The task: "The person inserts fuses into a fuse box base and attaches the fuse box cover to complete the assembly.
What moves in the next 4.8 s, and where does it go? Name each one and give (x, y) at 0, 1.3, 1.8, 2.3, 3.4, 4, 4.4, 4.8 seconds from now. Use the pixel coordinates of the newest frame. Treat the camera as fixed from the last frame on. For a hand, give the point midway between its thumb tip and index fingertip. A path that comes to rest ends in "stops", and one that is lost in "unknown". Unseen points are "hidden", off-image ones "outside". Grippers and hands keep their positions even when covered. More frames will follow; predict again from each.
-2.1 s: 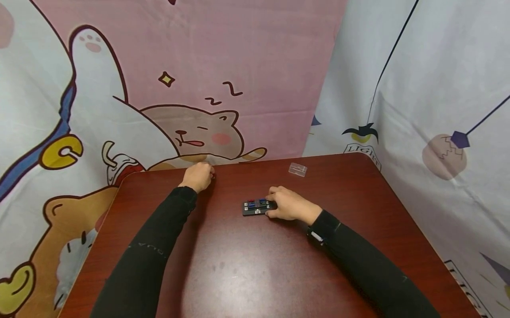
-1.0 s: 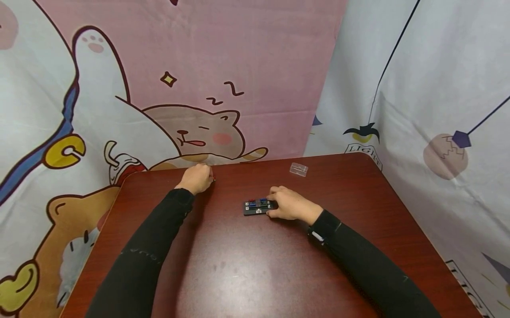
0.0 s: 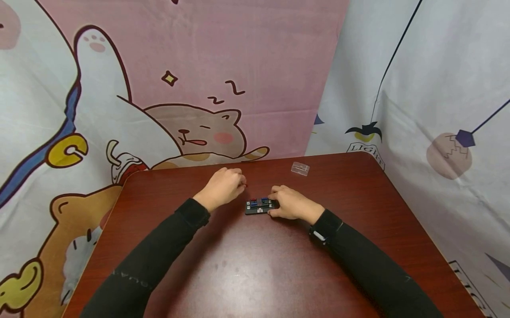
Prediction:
small red blade fuse: (246, 187) hidden hidden hidden hidden (265, 203) stops
left hand: (243, 188) (263, 203) (263, 205) (263, 205) (263, 206) (250, 198) (249, 203) (249, 208)

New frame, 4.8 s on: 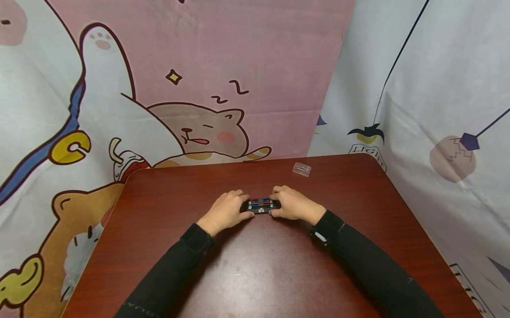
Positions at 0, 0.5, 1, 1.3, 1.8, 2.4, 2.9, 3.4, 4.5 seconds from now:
clear plastic fuse box cover: (302, 169) (302, 169) (302, 169) (302, 169) (302, 169) (302, 169) (301, 169) (301, 169) (283, 178)
right hand: (269, 207) (268, 208) (269, 208) (269, 208) (273, 203) (299, 169) (306, 167) (306, 170) (288, 179)

